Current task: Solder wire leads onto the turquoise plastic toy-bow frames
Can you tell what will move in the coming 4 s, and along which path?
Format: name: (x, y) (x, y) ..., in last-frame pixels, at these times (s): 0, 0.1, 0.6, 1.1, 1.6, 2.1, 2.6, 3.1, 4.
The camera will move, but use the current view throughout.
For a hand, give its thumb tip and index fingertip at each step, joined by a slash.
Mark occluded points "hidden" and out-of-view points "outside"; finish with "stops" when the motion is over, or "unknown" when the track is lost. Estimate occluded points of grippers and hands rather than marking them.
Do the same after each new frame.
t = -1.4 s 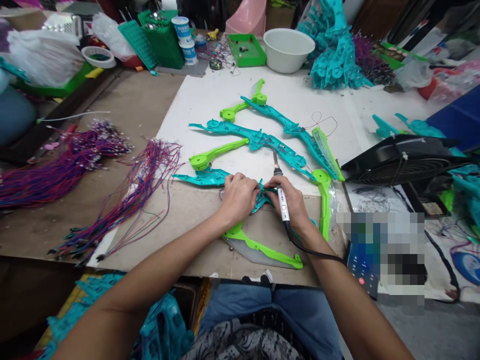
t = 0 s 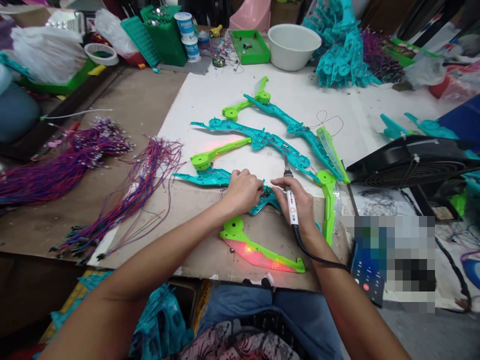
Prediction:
white soldering iron: (291, 202) (292, 204) (284, 202) (283, 206) (281, 205) (327, 226) (318, 253) (316, 254) (325, 245)
right hand: (274, 190)/(274, 183) (275, 191)/(274, 184) (273, 195)/(268, 185) (273, 196)/(267, 186) (273, 195)/(266, 186) (303, 205)/(300, 187) (297, 225)/(289, 220) (293, 227)/(285, 220) (304, 221)/(303, 209)

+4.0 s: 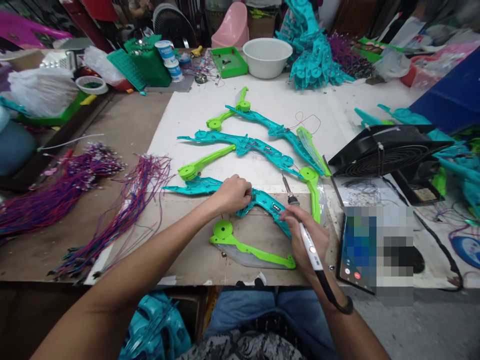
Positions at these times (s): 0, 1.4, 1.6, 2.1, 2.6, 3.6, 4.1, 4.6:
white soldering iron: (306, 238) (307, 237) (304, 239) (294, 245) (318, 233) (311, 225) (296, 227) (294, 227)
turquoise toy-bow frame: (257, 199) (247, 201) (244, 202) (245, 210) stops
turquoise toy-bow frame: (245, 145) (245, 145) (245, 145) (245, 145) (245, 145) (250, 182) (243, 185) (242, 181)
left hand: (246, 196)/(248, 198) (209, 180)/(217, 177) (189, 186)/(195, 181) (192, 194)/(186, 185) (228, 162)/(228, 140) (246, 205)/(254, 173) (209, 144)/(200, 143) (214, 134)/(205, 141)
right hand: (286, 217)/(284, 207) (291, 222)/(289, 210) (290, 227)/(288, 214) (280, 236)/(277, 218) (302, 218)/(297, 207) (293, 219)/(294, 203) (281, 219)/(280, 207) (279, 217)/(278, 206)

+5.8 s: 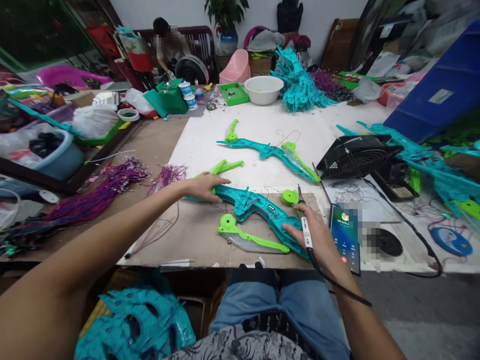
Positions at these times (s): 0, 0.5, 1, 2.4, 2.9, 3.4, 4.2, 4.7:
white soldering iron: (305, 228) (299, 243) (303, 245) (309, 247) (314, 253) (312, 292) (212, 355) (179, 338)
turquoise toy-bow frame: (247, 209) (244, 210) (246, 211) (246, 214) (247, 212) (208, 274) outside outside
turquoise toy-bow frame: (246, 201) (244, 203) (245, 204) (244, 207) (245, 205) (198, 269) outside outside
left hand: (221, 200)/(230, 182) (220, 201)/(225, 193) (220, 203)/(224, 195) (225, 212)/(226, 204) (222, 210)/(223, 201) (154, 309)/(163, 276) outside unknown
right hand: (286, 221)/(293, 206) (283, 238)/(285, 219) (287, 241)/(290, 222) (289, 243)/(297, 226) (293, 247)/(300, 228) (282, 296)/(289, 267) outside/(183, 354) (170, 345)/(160, 333)

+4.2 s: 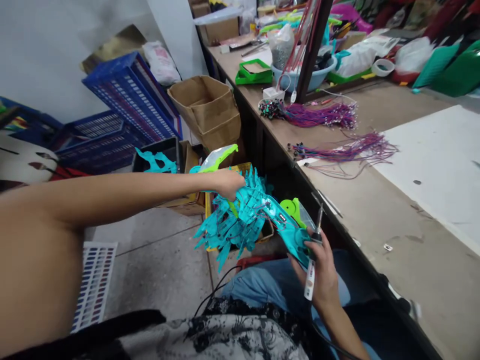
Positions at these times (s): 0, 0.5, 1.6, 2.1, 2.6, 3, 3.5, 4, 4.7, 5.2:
white soldering iron: (312, 268) (266, 227) (279, 210) (276, 215) (275, 216) (272, 214) (274, 219) (273, 218) (275, 217) (272, 212)
turquoise toy-bow frame: (253, 206) (240, 193) (242, 191) (239, 192) (244, 191) (243, 192) (243, 183) (244, 184) (241, 182) (239, 177)
turquoise toy-bow frame: (253, 199) (240, 190) (242, 188) (239, 189) (244, 189) (243, 189) (241, 181) (242, 180) (241, 180) (239, 176)
right hand: (293, 257)/(301, 242) (260, 222)/(262, 212) (272, 204)/(275, 200) (267, 211)/(272, 208) (266, 213)/(270, 208) (265, 212)/(270, 207) (268, 212)/(272, 209) (267, 211)/(269, 209) (266, 215)/(271, 210) (266, 208)/(269, 204)

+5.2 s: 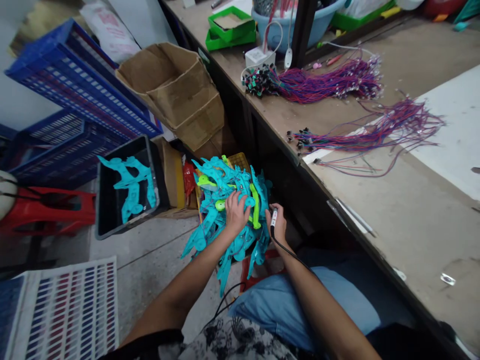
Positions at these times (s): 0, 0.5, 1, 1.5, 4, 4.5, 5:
white soldering iron: (275, 216) (247, 205) (246, 201) (247, 236) hidden hidden outside
left hand: (249, 205)/(247, 196) (230, 204)/(221, 198) (233, 206)/(226, 200) (227, 229)/(223, 218) outside outside outside
right hand: (267, 212)/(270, 205) (241, 203)/(241, 193) (241, 204)/(239, 189) (240, 231)/(241, 216) unknown

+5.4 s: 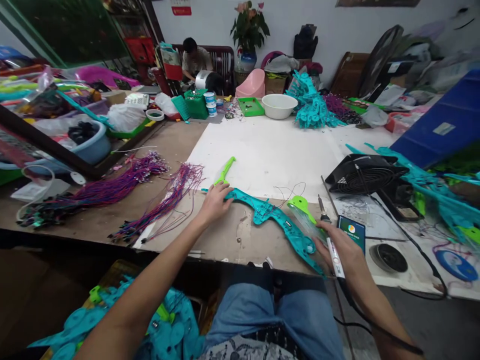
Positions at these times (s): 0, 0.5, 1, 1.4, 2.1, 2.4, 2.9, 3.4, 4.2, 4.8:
white soldering iron: (333, 250) (312, 210) (321, 227) (316, 230) (424, 251) (392, 229) (383, 223) (374, 265) (345, 271) (349, 278)
turquoise toy-bow frame: (263, 210) (265, 211) (266, 213) (274, 209) (272, 207) (274, 207) (276, 205) (271, 206) stops
lime-green bow limb: (309, 214) (298, 191) stops
left hand: (230, 197)/(233, 189) (256, 210)/(257, 200) (258, 210)/(259, 200) (284, 209)/(290, 203) (283, 211)/(283, 214) (285, 218)/(287, 219) (287, 211)/(288, 211) (287, 214)/(288, 217) (289, 222)/(288, 226) (289, 222)/(289, 226)
right hand: (316, 237)/(315, 224) (306, 203)/(298, 195) (307, 215)/(303, 209) (308, 219)/(303, 212) (399, 225)/(391, 221) (372, 209)/(365, 208) (364, 206)/(357, 205) (341, 241)/(335, 235) (320, 250)/(315, 237) (321, 253)/(317, 241)

